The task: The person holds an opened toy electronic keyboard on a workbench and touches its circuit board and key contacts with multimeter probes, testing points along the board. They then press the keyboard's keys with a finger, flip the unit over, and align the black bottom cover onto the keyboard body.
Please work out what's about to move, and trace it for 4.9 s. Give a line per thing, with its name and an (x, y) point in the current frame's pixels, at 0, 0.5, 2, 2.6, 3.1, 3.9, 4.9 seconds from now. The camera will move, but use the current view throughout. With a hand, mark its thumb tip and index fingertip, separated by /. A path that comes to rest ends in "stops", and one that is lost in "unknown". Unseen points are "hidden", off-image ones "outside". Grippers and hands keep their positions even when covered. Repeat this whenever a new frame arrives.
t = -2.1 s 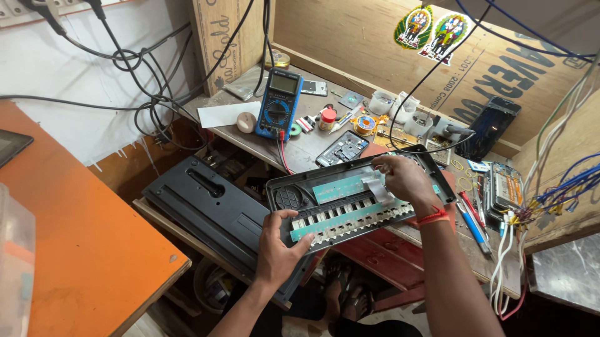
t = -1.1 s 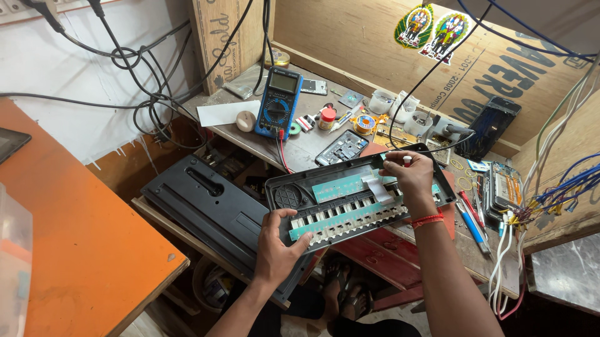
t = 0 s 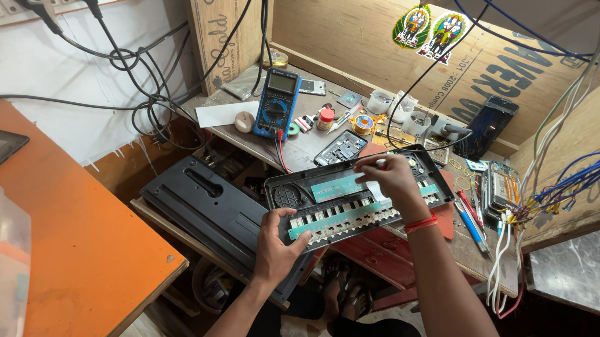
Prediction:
opened black toy keyboard body: (356, 199) (360, 194) (369, 193) (371, 192) (370, 190) (378, 187) (379, 185)
small red screwdriver with silver cap: (374, 169) (329, 204) (350, 179) (411, 178) (391, 181) (471, 210) (403, 185)
left hand: (308, 233)/(293, 214) (312, 226)/(300, 208) (323, 220)/(310, 205) (326, 220)/(313, 204) (324, 216)/(312, 202) (328, 213)/(291, 182) (341, 226)/(295, 192)
right hand: (362, 167)/(358, 165) (330, 206)/(314, 194) (347, 176)/(346, 172) (403, 175)/(403, 171) (390, 179)/(381, 169) (465, 212)/(467, 208) (402, 187)/(409, 171)

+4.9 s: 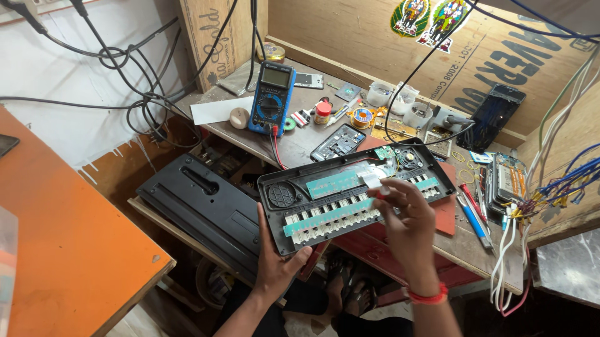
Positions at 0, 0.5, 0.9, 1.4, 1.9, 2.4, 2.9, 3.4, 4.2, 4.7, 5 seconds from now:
small red screwdriver with silver cap: (380, 197) (336, 192) (334, 188) (333, 187) (334, 189) (313, 194) (314, 192) (316, 190) (312, 191) stops
right hand: (378, 200)/(385, 180) (332, 195)/(346, 187) (329, 192)/(343, 185) (327, 192)/(341, 184) (328, 192)/(342, 184) (313, 195)/(316, 184) stops

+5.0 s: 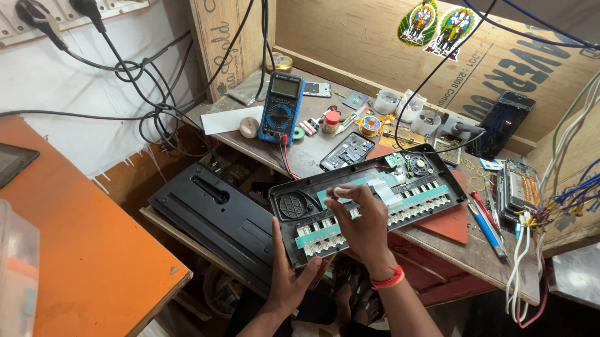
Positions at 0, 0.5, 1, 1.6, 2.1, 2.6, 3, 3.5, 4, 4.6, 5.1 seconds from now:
small red screwdriver with silver cap: (333, 196) (337, 198) (336, 198) (344, 200) (507, 210) (480, 226) (479, 226) (422, 211) (366, 207) (348, 201) (350, 200)
right hand: (332, 201)/(341, 197) (333, 200)/(345, 194) (335, 199)/(342, 195) (334, 199)/(352, 200) (493, 204)/(498, 203) (474, 230)/(478, 224) (477, 227)/(476, 223) (406, 208)/(407, 203) (353, 205)/(360, 192) (346, 202)/(348, 191) (344, 204)/(350, 190)

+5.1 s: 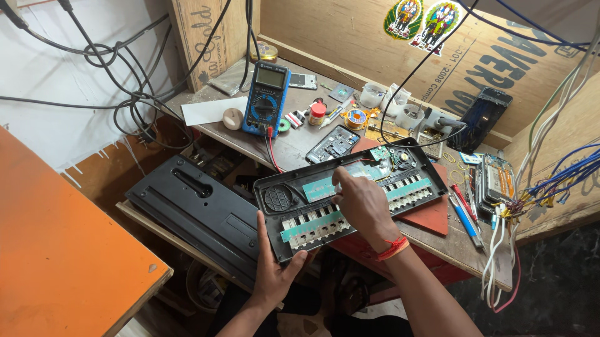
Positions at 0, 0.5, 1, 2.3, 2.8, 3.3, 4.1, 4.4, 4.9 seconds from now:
small red screwdriver with silver cap: (338, 193) (361, 187) (379, 185) (365, 189) (356, 191) (350, 188) (349, 186) stops
right hand: (332, 197)/(338, 183) (359, 189)/(353, 175) (374, 188)/(393, 183) (358, 192)/(374, 185) (353, 189)/(363, 183) (344, 187)/(357, 183) (343, 186)/(355, 182) (341, 188)/(350, 183) (342, 185)/(354, 181)

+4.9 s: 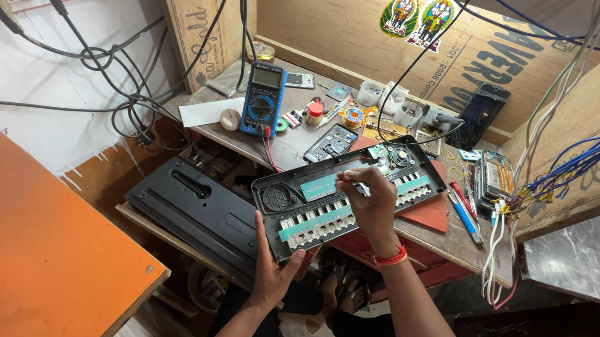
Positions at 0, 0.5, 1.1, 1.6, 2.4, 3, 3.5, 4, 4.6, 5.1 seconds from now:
small red screwdriver with silver cap: (343, 178) (348, 178) (350, 175) (359, 183) (360, 184) (350, 180) (354, 187) (470, 198) (461, 215) (461, 216)
right hand: (337, 182)/(349, 178) (341, 178)/(356, 175) (342, 178)/(357, 174) (341, 180)/(363, 185) (350, 177)/(363, 175) (349, 183)/(357, 179) (342, 185)/(359, 183) (461, 195)/(462, 191) (458, 216)/(456, 213) (457, 217)/(459, 213)

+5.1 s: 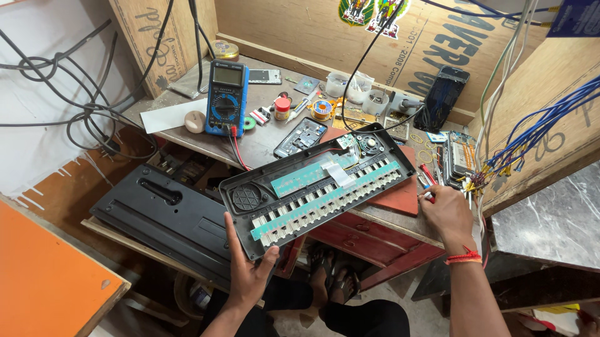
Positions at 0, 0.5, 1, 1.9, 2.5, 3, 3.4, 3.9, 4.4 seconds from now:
small red screwdriver with silver cap: (427, 196) (427, 193) (397, 152) (392, 151) (392, 149) (393, 154) (392, 156) (409, 140) (410, 141)
right hand: (423, 197)/(425, 193) (417, 189)/(419, 186) (389, 155)/(389, 152) (383, 154)/(385, 153) (384, 155)/(386, 153) (389, 157)/(386, 151) (390, 158)/(384, 151) (408, 138)/(411, 121) (416, 131)/(432, 131)

